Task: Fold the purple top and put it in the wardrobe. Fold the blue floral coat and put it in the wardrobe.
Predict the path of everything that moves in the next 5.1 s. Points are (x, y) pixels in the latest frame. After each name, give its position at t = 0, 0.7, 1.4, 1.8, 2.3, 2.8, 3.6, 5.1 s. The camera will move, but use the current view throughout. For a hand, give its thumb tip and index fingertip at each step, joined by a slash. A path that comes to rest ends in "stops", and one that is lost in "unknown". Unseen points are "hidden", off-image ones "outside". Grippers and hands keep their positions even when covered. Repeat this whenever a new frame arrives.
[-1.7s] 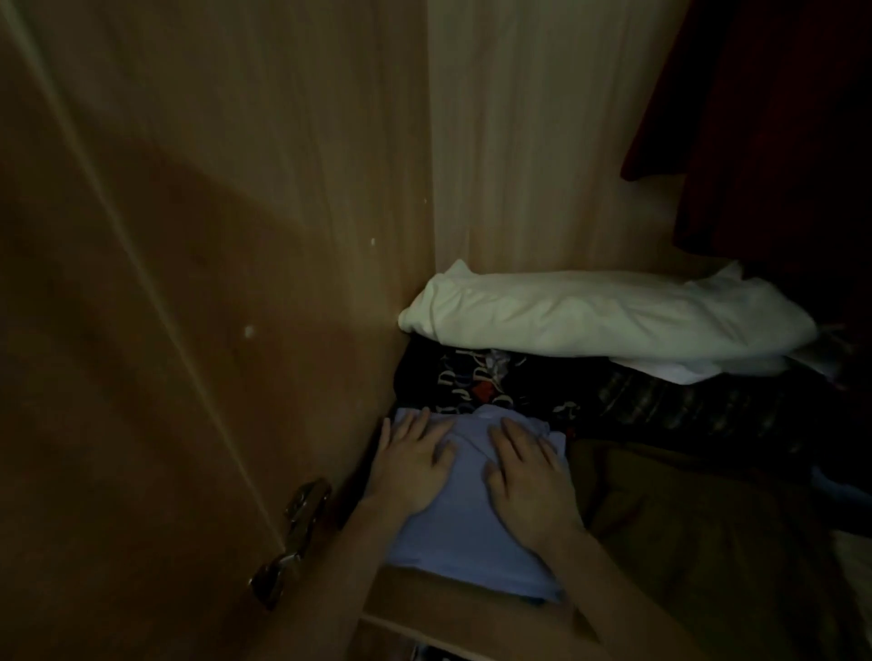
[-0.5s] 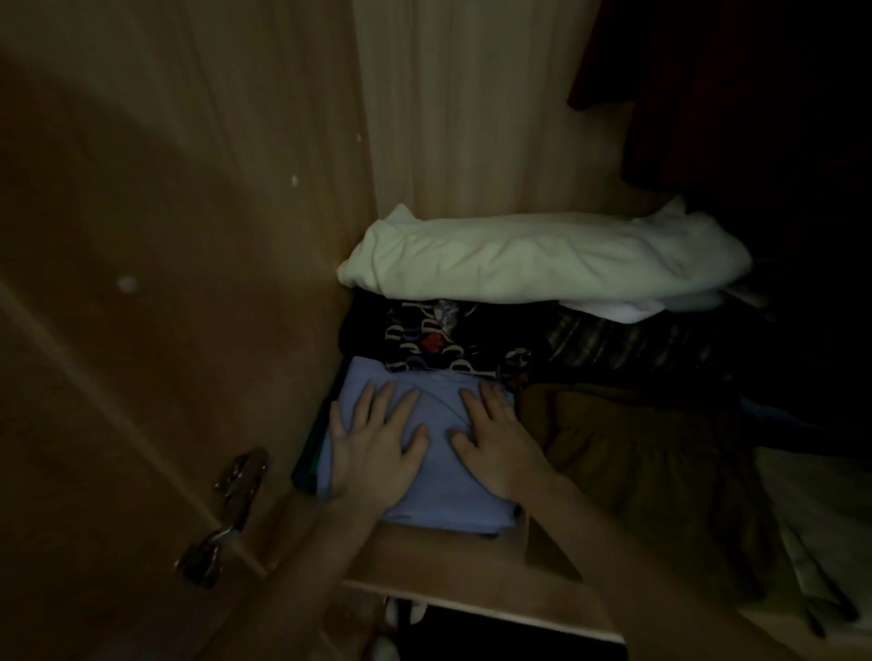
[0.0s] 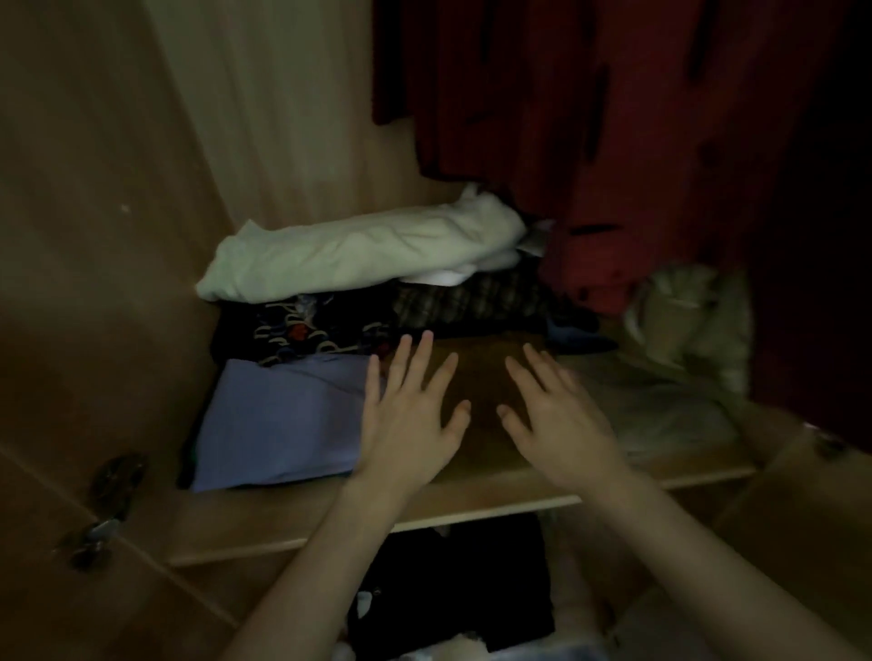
left hand: (467, 401)/(454, 351) outside unknown
right hand: (500, 407)/(509, 356) outside unknown

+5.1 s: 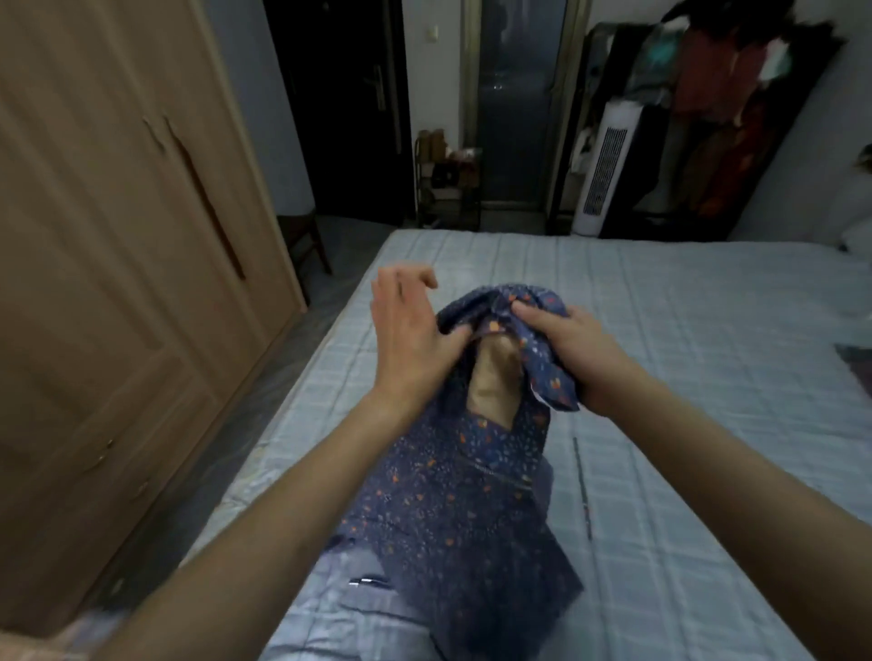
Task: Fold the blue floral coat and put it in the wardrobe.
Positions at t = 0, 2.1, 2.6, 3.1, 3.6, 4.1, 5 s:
blue floral coat: (463, 477) (547, 473) (532, 368) (531, 390) (545, 395) (531, 456) (568, 569)
left hand: (471, 317)/(437, 289) (433, 378)/(424, 372) (500, 430)/(511, 409) (514, 481)/(523, 459) (502, 506)/(501, 514) (470, 591)/(473, 599) (549, 568)/(548, 574)
right hand: (510, 309)/(504, 317) (694, 396)/(702, 404) (583, 424)/(590, 417) (606, 489)/(598, 484) (639, 443)/(646, 434) (613, 523)/(613, 523) outside

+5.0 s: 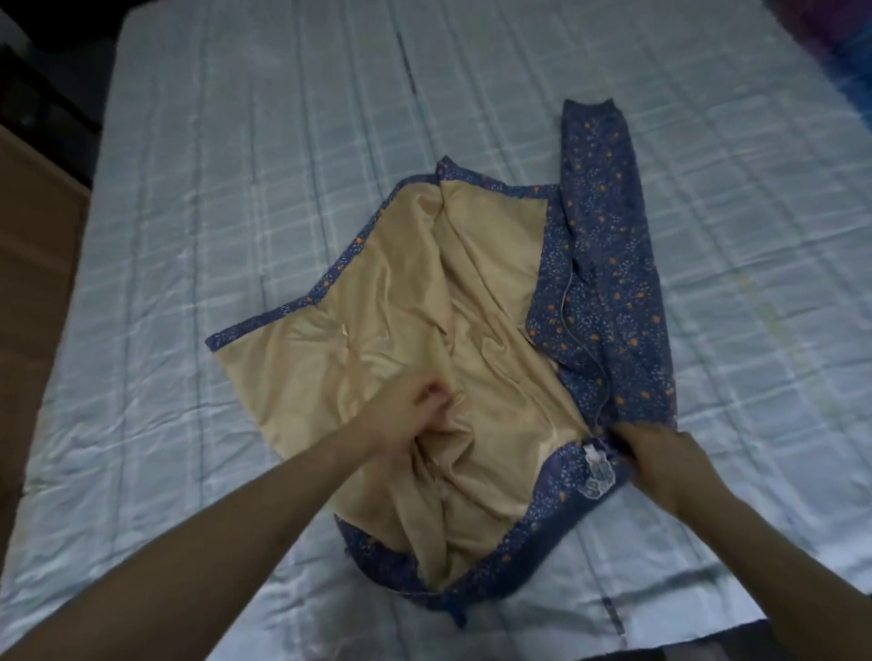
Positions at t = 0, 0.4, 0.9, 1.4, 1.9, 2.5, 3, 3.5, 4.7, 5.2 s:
blue floral coat: (470, 382) (471, 387) (470, 352) (488, 306) (466, 305) (490, 335) (498, 326) (481, 331) (406, 405) (444, 360)
left hand: (445, 392)/(448, 398) (362, 349)/(353, 336) (437, 241)/(431, 244) (473, 190)/(476, 200) (417, 153)/(410, 172) (495, 231)/(496, 202) (500, 217)/(500, 192) (383, 262)/(384, 243) (209, 394)/(210, 362) unknown
right hand: (621, 459)/(612, 435) (685, 485)/(648, 450) (550, 286)/(570, 282) (554, 222)/(549, 224) (469, 275)/(453, 263) (594, 384)/(631, 365) (596, 372)/(633, 361) (596, 376)/(637, 353) outside/(422, 638) (523, 466)/(525, 504)

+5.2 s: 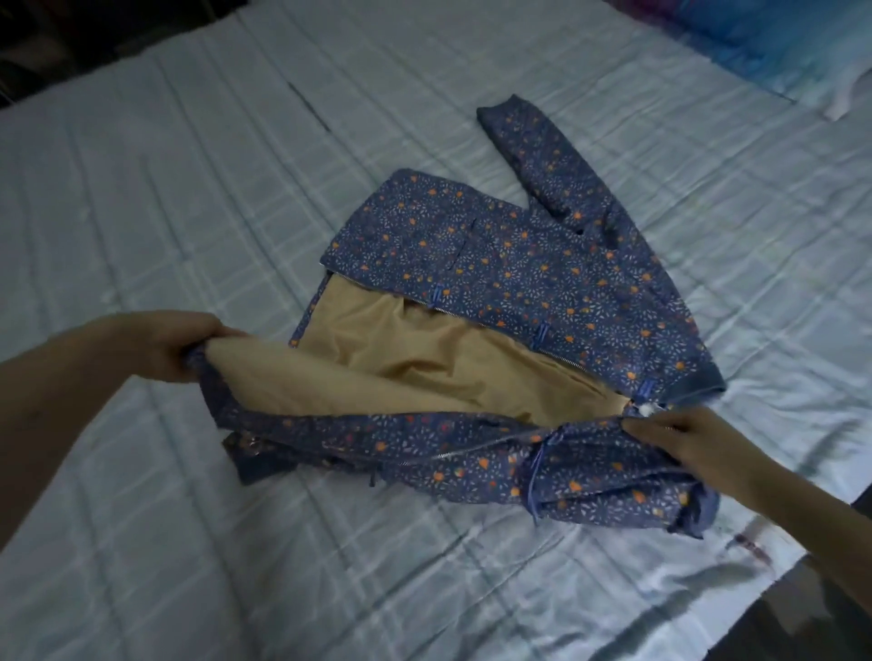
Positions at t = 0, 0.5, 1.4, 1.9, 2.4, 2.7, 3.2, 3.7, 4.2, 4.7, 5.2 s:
blue floral coat: (490, 354) (494, 341) (481, 352) (482, 340) (488, 342) (484, 336) (470, 338) (469, 356) (494, 415) (507, 462) (533, 561)
right hand: (621, 427)/(647, 462) (618, 458)/(587, 414) (608, 467)/(585, 411) (627, 450)/(605, 400) (587, 435)/(610, 414) (583, 459)/(601, 420) (579, 473)/(598, 448) (584, 503)/(621, 439) (652, 542)/(628, 501) unknown

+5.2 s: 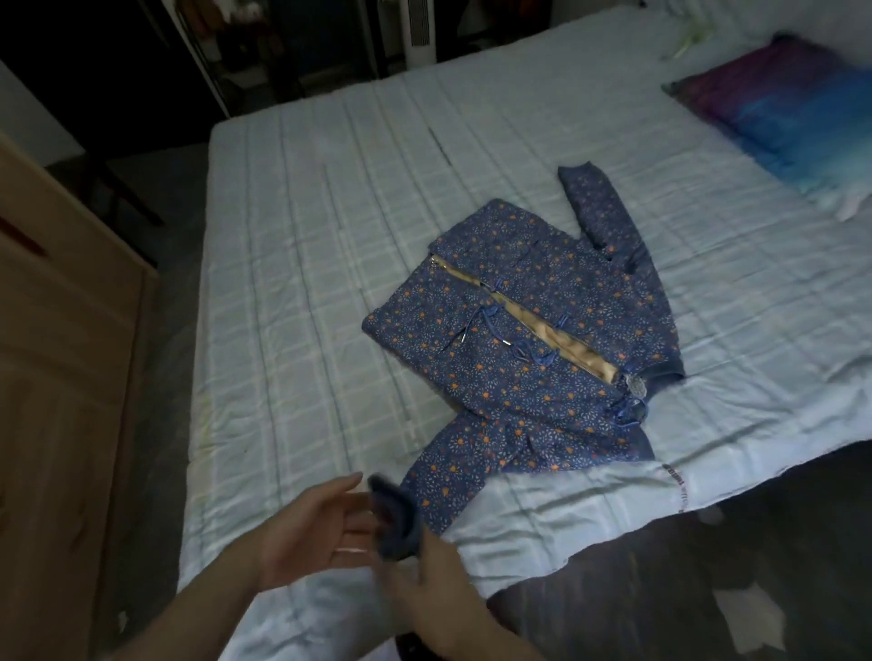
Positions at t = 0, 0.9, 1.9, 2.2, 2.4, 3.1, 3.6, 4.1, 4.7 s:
blue floral coat: (525, 334) (532, 291) (538, 314) (540, 304) (533, 300) (546, 273) (553, 278) (566, 290) (563, 324)
left hand: (374, 487)/(401, 512) (521, 359)/(542, 345) (558, 370)/(537, 365) (628, 301)/(614, 284) (635, 276)/(619, 255) (626, 282)/(615, 266) (631, 269)/(628, 249) (637, 245)/(635, 255) (545, 379)/(525, 380)
right hand: (373, 570)/(370, 541) (633, 288)/(636, 286) (617, 287)/(613, 292) (629, 245)/(627, 244) (622, 226)/(625, 218) (609, 185)/(609, 187) (708, 163)/(700, 162) (753, 141)/(747, 130) (604, 378)/(577, 366)

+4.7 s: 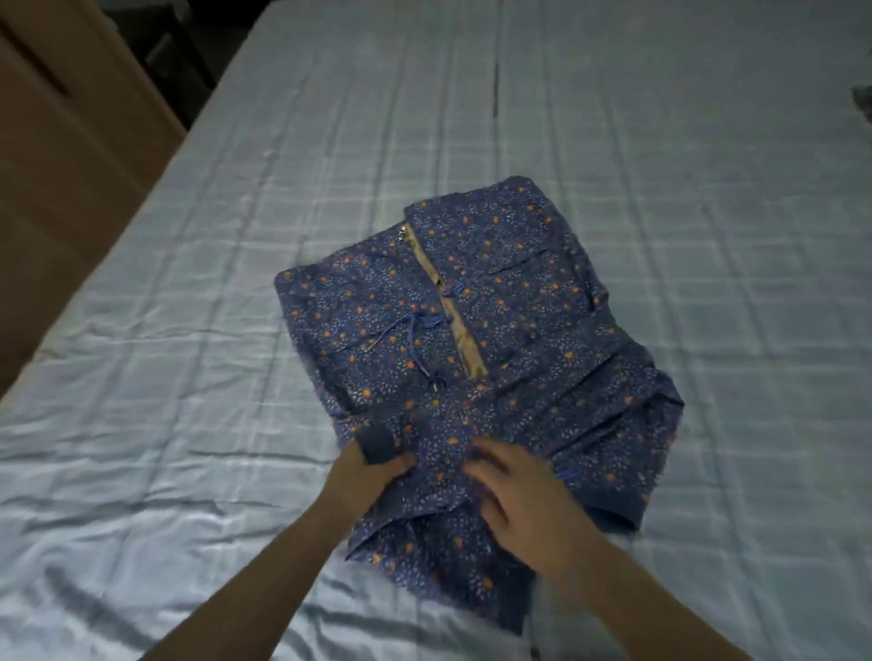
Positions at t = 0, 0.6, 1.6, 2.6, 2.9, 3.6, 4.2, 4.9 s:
blue floral coat: (477, 388) (472, 381) (482, 370) (479, 373) (472, 351) (476, 347) (472, 347) (460, 317)
left hand: (413, 455)/(395, 441) (403, 461)/(395, 411) (427, 467)/(424, 429) (442, 590)/(457, 552) (423, 488)/(420, 508) (410, 557)/(416, 496) (407, 548)/(411, 486) (373, 450)/(376, 439)
right hand: (485, 495)/(463, 457) (598, 409)/(594, 381) (583, 379)/(566, 344) (650, 486)/(612, 458) (596, 407)/(609, 425) (618, 456)/(586, 421) (629, 451)/(585, 398) (615, 360)/(597, 346)

